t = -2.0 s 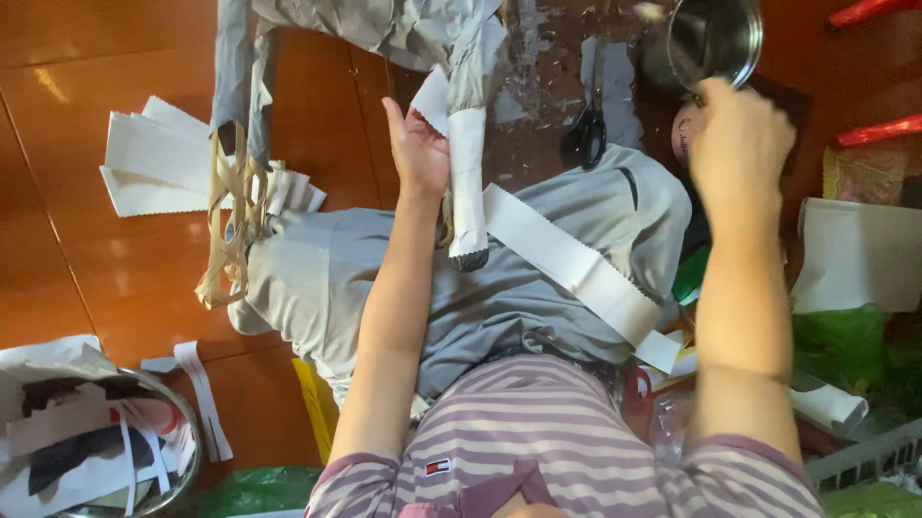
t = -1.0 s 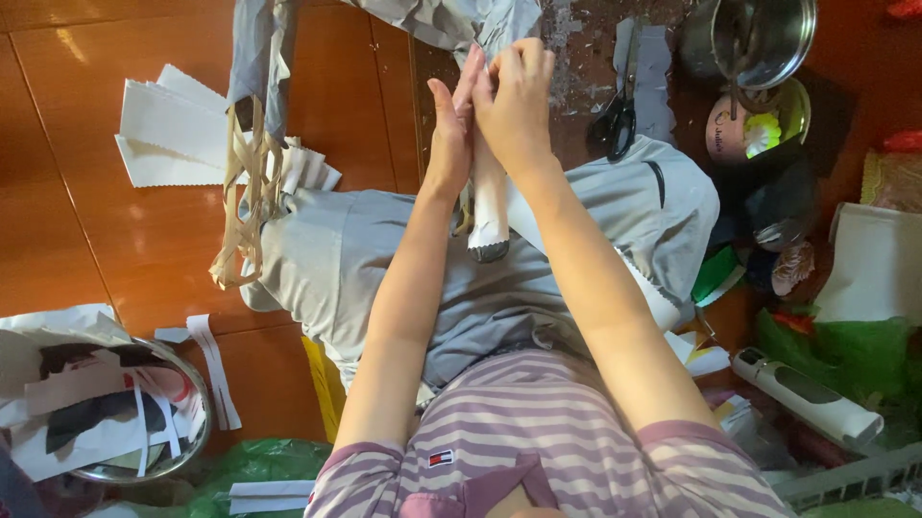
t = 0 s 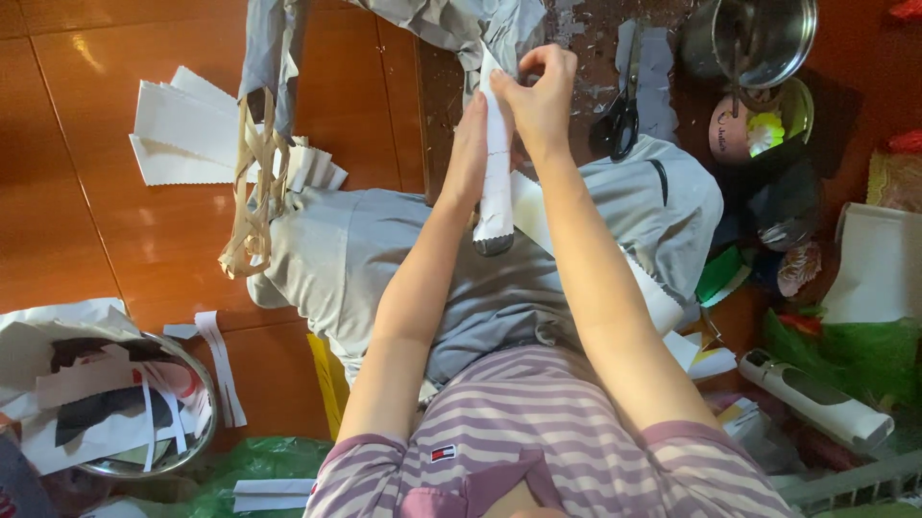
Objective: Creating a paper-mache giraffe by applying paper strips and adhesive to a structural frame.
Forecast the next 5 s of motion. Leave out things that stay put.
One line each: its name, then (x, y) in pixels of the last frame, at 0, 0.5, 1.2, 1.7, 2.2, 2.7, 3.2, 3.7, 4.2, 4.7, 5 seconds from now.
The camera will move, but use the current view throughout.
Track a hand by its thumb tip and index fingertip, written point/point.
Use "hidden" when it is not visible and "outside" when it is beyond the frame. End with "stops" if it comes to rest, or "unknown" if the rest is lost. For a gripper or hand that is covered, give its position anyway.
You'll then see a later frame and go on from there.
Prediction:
paper-mache giraffe frame: (429, 17) (426, 18) (415, 13) (409, 8) outside outside (392, 35) (563, 25) (423, 53) (399, 46) (371, 57)
white paper strip: (496, 151) (495, 181) (500, 157) (499, 165) (496, 168) (480, 171) (464, 190) (610, 63) (651, 109) stops
left hand: (479, 96)/(502, 96) (491, 98)/(508, 103) (465, 100)/(503, 104) (496, 107)/(493, 90) (488, 112)/(487, 93) (463, 133)/(435, 90) (209, 225)/(189, 211) (352, 157)/(372, 153) (421, 167)/(406, 163) (427, 159)/(424, 140) (378, 169)/(384, 144)
right hand: (497, 75)/(526, 64) (478, 63)/outside (488, 35)/outside (481, 71)/(540, 11) (484, 71)/(536, 15) (485, 66)/(541, 25) (454, 220)/(453, 189) (636, 98)/(642, 75) (467, 126)/(450, 105) (393, 157)/(411, 102) (365, 170)/(384, 114)

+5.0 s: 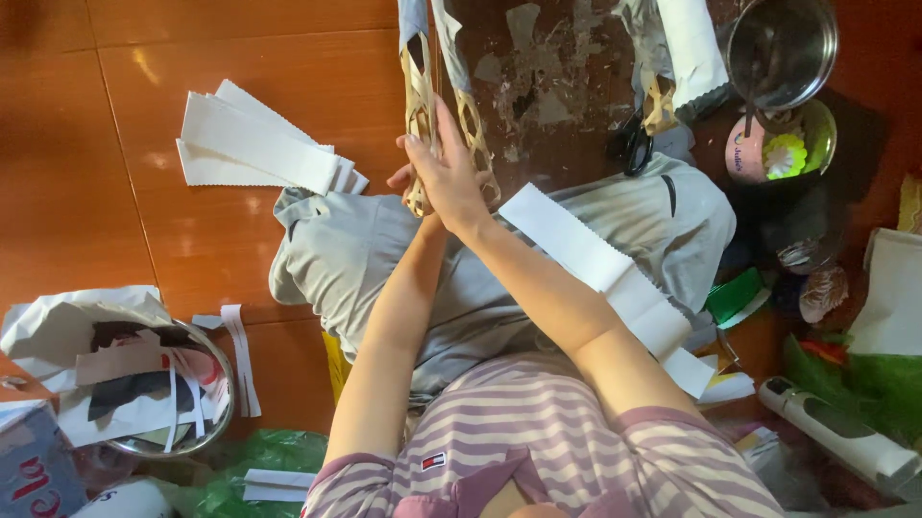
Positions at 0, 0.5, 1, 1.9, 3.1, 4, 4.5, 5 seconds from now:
paper-mache giraffe frame: (421, 43) (435, 68) (414, 55) outside stops
white paper strip: (691, 46) (691, 46) (656, 73) (634, 81) stops
black paper piece: hidden hidden hidden hidden (508, 251) (490, 219) (466, 203) (417, 177)
left hand: (417, 153)/(425, 129) (404, 122)/(419, 112) (421, 163)/(400, 109) (489, 320)/(498, 314) (460, 266)/(462, 254) (437, 232)/(447, 225) (421, 207)/(447, 207) (397, 211)/(441, 196)
right hand: (412, 139)/(431, 91) (618, 132)/(635, 105) (627, 132)/(683, 82) (773, 261)/(768, 263) (572, 242)/(549, 216) (554, 219)/(548, 191) (571, 214)/(577, 171) (482, 200)/(483, 179)

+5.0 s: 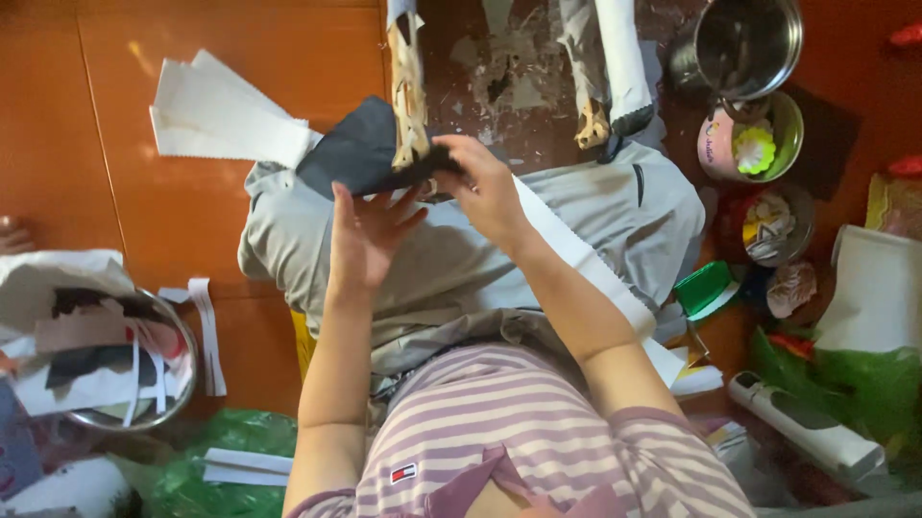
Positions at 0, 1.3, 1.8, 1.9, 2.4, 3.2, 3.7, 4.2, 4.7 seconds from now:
paper-mache giraffe frame: (576, 29) outside outside outside outside outside outside outside outside
black paper piece: (367, 151) (429, 205) (430, 172) (428, 173) (408, 185) (406, 181) (411, 174) (406, 175) (393, 173)
white paper strip: (583, 259) (583, 259) (583, 259) (583, 259) (583, 259) (583, 259) (583, 259) (516, 263) (758, 202)
left hand: (345, 187)/(395, 174) (427, 177)/(409, 150) (421, 159)/(410, 134) (421, 161)/(411, 140) (423, 158)/(420, 152) (423, 161)/(416, 147) (424, 145)/(426, 160) (417, 150)/(430, 156) (402, 150)/(410, 150)
right hand: (437, 179)/(438, 156) (456, 152)/(446, 151) (431, 187)/(429, 194) (431, 172)/(430, 171) (433, 174)/(431, 139) (459, 177)/(451, 155) (521, 273)/(529, 231) (531, 260)/(537, 227) (789, 146)/(810, 112)

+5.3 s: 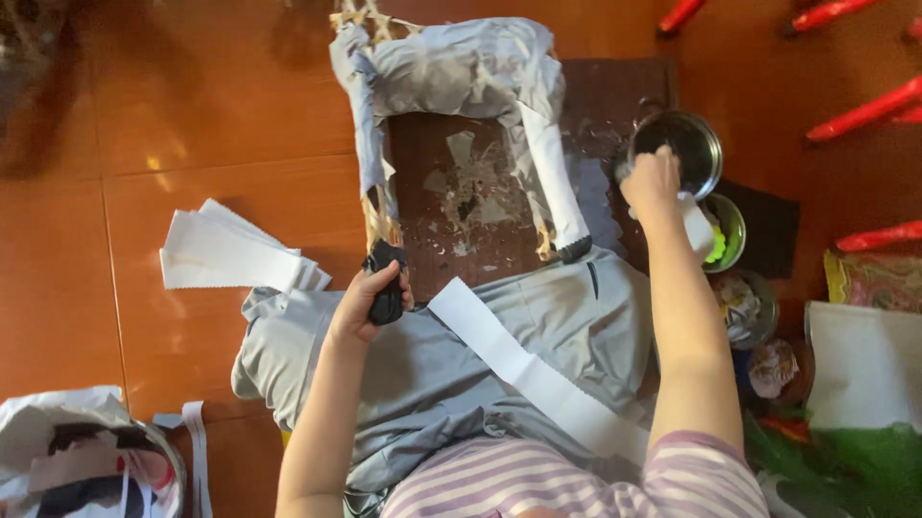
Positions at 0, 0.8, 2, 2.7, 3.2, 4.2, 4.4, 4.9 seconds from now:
paper-mache giraffe frame: (449, 72) (436, 97) (422, 115) (441, 109) (441, 109) (441, 109) (454, 107) (479, 119)
black paper piece: (385, 283) (404, 277) (407, 297) stops
white paper strip: (691, 227) (597, 228) outside (261, 430) (381, 298) (343, 288) (336, 286) (352, 262)
left hand: (394, 262)/(398, 271) (410, 260)/(417, 270) (378, 286)/(385, 291) (370, 276)/(383, 276) (373, 260)/(383, 268) (404, 265)/(393, 256) (409, 264)/(398, 261) (407, 259)/(387, 237)
right hand: (633, 172)/(641, 164) (633, 164)/(622, 159) (406, 307)/(379, 286) (454, 261)/(443, 254) (444, 243)/(434, 237) (433, 253)/(423, 253) (434, 257)/(423, 255) (392, 236)/(388, 247)

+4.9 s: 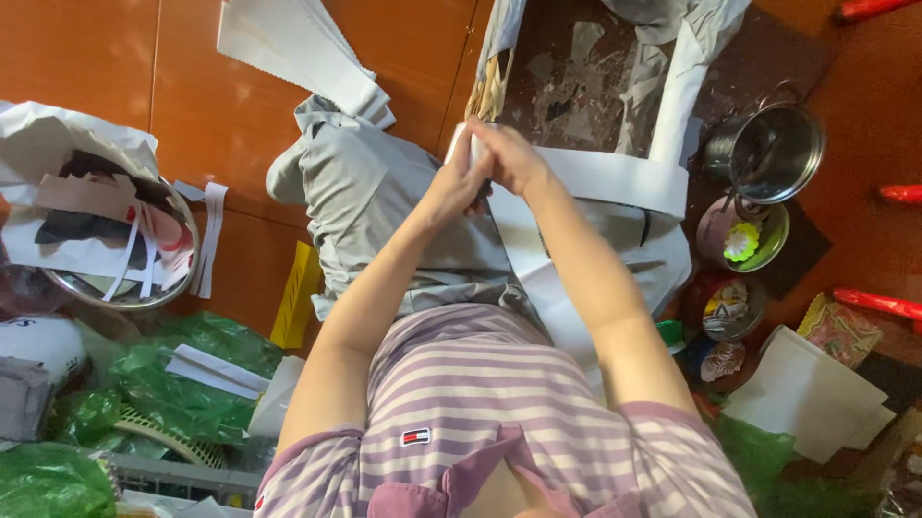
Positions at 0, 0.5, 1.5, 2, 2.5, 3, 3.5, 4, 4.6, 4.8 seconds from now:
paper-mache giraffe frame: (655, 22) (669, 17) (684, 23) outside outside outside outside outside outside (704, 1)
white paper strip: (591, 176) (445, 106) (553, 133) (534, 144) outside (516, 97) (637, 88) (547, 84) outside (585, 61)
left hand: (487, 156)/(471, 120) (435, 92)/(379, 40) (503, 134)/(482, 115) (494, 141)/(473, 93) (469, 29)/outside (496, 102)/(464, 64) (509, 108)/(478, 59) (530, 146)/(499, 70) (569, 56)/outside (522, 72)/(508, 8)
right hand: (478, 121)/(464, 131) (480, 114)/(476, 104) (505, 142)/(495, 144) (483, 99)/(467, 101) (469, 109)/(501, 82) (513, 91)/(505, 91) (757, 120)/(799, 114) (502, 75)/(490, 84) (515, 80)/(549, 58) (543, 72)/(531, 84)

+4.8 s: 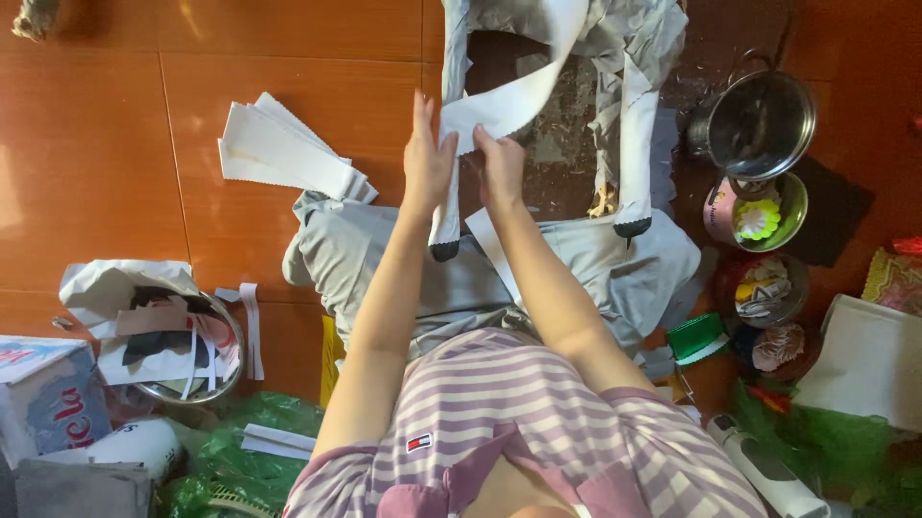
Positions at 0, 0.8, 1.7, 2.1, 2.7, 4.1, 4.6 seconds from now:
paper-mache giraffe frame: (591, 26) (566, 19) (564, 16) (559, 4) (532, 18) (507, 49) (518, 24)
white paper strip: (511, 104) (496, 109) (432, 121) (445, 159) (446, 219) (436, 212) (426, 162)
wooden glue brush: (735, 158) (735, 158) (735, 158) (735, 158) hidden (697, 174) (726, 127)
left hand: (458, 131)/(426, 87) (463, 144)/(444, 117) (434, 146)/(420, 116) (472, 76)/(443, 18) (457, 124)/(434, 99) (428, 64)/(427, 44) (403, 57)/(416, 38)
right hand: (480, 123)/(474, 135) (449, 133)/(453, 127) (441, 96)/(432, 96) (459, 99)/(457, 88) (446, 83)/(442, 85) (687, 202)/(697, 183) (717, 212)/(715, 188)

